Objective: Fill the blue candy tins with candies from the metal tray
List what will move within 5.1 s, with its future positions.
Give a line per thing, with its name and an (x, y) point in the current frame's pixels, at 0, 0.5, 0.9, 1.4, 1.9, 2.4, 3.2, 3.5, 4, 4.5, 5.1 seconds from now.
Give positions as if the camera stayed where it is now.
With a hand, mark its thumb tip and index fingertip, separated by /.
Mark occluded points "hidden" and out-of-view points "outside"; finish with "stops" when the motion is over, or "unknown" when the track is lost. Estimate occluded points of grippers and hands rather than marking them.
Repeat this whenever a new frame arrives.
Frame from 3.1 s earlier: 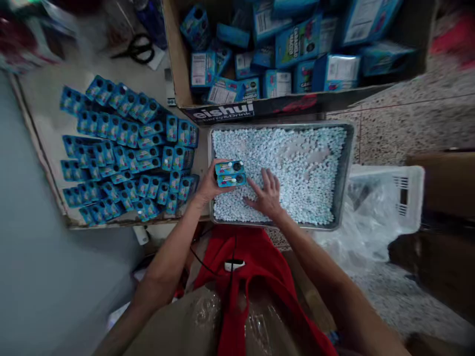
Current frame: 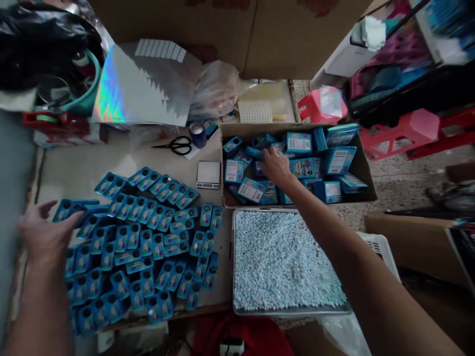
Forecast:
blue candy tin: (235, 170) (243, 161) (252, 173) (282, 222) (330, 272) (323, 266) (296, 246) (294, 250) (301, 265) (284, 275) (250, 276)
blue candy tin: hidden (276, 159) (312, 182) (330, 230) (340, 253) (333, 234) (304, 242) (302, 250) (315, 261) (296, 264) (257, 267)
left hand: (95, 208)/(64, 208) (242, 181)/(244, 166) (246, 190)/(256, 155) (279, 230)/(290, 210) (340, 285)/(330, 247) (335, 286)/(318, 253) (318, 254)/(285, 241) (307, 244)/(282, 245) (306, 278)/(272, 244) (298, 283)/(285, 262) (266, 285)/(252, 264)
right hand: (262, 164)/(261, 158) (285, 159)/(286, 163) (316, 190)/(316, 182) (350, 242)/(334, 227) (342, 246)/(338, 244) (336, 231)/(342, 246) (300, 279)/(315, 246) (287, 269)/(302, 240) (305, 281)/(304, 258) (297, 283)/(280, 267) (265, 237)/(258, 230)

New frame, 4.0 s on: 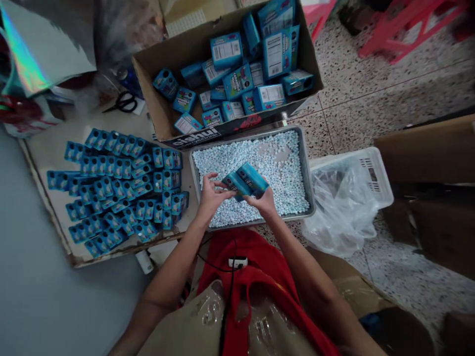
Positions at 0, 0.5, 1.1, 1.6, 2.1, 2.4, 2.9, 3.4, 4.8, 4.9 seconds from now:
blue candy tin: (240, 185) (224, 195) (202, 204) (229, 189) (261, 188) (225, 188) (228, 185) (227, 186) (225, 193) (221, 189)
blue candy tin: (252, 179) (235, 186) (208, 197) (230, 180) (257, 177) (218, 180) (223, 179) (222, 179) (221, 184) (216, 182)
handful of pale candies: hidden hidden hidden hidden hidden (257, 168) (241, 174) hidden hidden hidden
left hand: (237, 192)/(216, 176) (227, 196)/(229, 187) (213, 207)/(207, 196) (236, 194)/(225, 172) (262, 202)/(252, 171) (230, 196)/(214, 182) (232, 193)/(221, 179) (232, 193)/(220, 178) (228, 198)/(216, 184) (226, 195)/(214, 182)
right hand: (239, 195)/(248, 180) (231, 198)/(229, 194) (222, 175)/(219, 171) (254, 176)/(253, 166) (256, 167)/(254, 171) (262, 154)/(256, 154) (247, 159)/(237, 164) unknown

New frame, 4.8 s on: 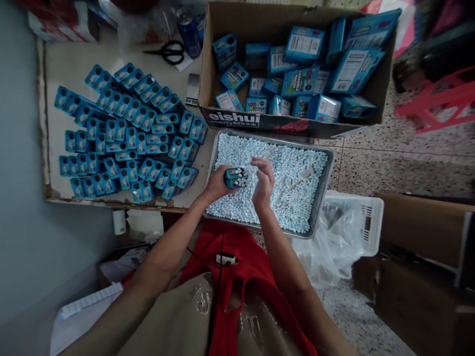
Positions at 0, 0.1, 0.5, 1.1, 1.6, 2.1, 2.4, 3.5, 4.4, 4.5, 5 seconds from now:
blue candy tin: (235, 183) (233, 178) (233, 181) (241, 180) (232, 176) (231, 177) (237, 185) (231, 182) (232, 194) (237, 201) (200, 210)
blue candy tin: (235, 173) (231, 169) (232, 170) (241, 170) (229, 165) (228, 166) (238, 175) (228, 171) (228, 182) (233, 190) (195, 198)
left hand: (237, 189)/(231, 171) (236, 186)/(229, 168) (237, 190)/(231, 170) (237, 188)/(238, 169) (236, 185)/(230, 164) (233, 187)/(226, 166) (235, 194)/(234, 173) (236, 195)/(228, 172) (240, 204)/(228, 180) (243, 212)/(230, 187) (202, 215)/(193, 191)

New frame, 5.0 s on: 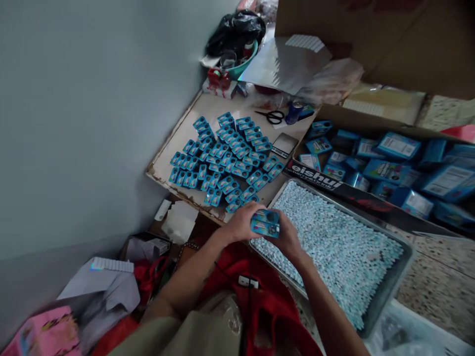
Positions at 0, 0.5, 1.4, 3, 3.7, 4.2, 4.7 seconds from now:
blue candy tin: (265, 228) (176, 148) hidden (256, 111) stops
blue candy tin: (266, 217) (174, 139) hidden (260, 107) stops
pair of blue candy tins: hidden hidden hidden (308, 217) (289, 221) (285, 224) (290, 231)
left hand: (261, 234)/(264, 210) (182, 143)/(166, 129) unknown
right hand: (262, 230)/(266, 212) (248, 191)/(250, 193) (351, 182)/(354, 181) (309, 231)/(327, 212) (297, 232)/(305, 225) (296, 231)/(299, 220) (294, 239)/(298, 223)

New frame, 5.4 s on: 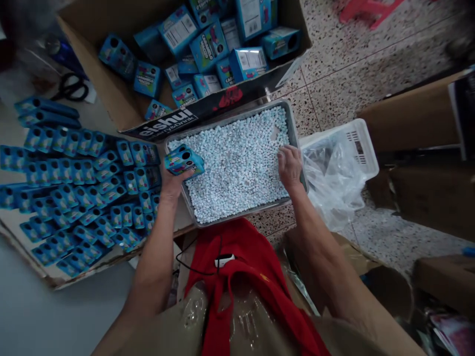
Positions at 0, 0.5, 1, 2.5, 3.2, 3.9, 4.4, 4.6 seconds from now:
pair of blue candy tins: (184, 161) (204, 166) (227, 171) (210, 169) (213, 154) (211, 170) (204, 177) (205, 178)
handful of pale candies: hidden hidden hidden hidden hidden (247, 161) (228, 169) (231, 173)
right hand: (278, 153)/(275, 150) (247, 158)/(248, 148) (244, 150)/(226, 149) (232, 164)/(220, 179) (239, 134)/(239, 130) (252, 145)/(246, 153) (236, 153)/(231, 161) (236, 159)/(233, 164)

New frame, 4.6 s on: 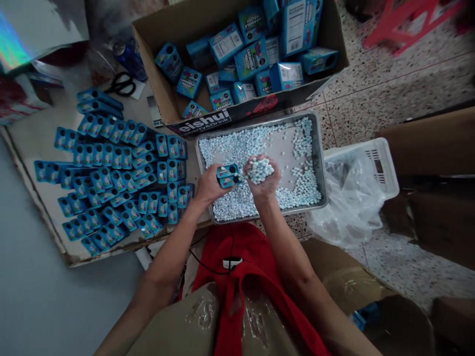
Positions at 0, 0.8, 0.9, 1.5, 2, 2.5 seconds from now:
pair of blue candy tins: (228, 175) (237, 181) (235, 176) (224, 179) (226, 182) (228, 177)
left hand: (232, 188)/(224, 170) (237, 190)/(235, 170) (238, 186)/(233, 167) (234, 192)/(222, 172) (225, 191)/(224, 175) (230, 183)/(224, 167)
right hand: (267, 157)/(261, 162) (268, 154)/(258, 164) (265, 156)/(252, 165) (238, 198)/(239, 180) (253, 154)/(252, 156) (261, 174)/(246, 178)

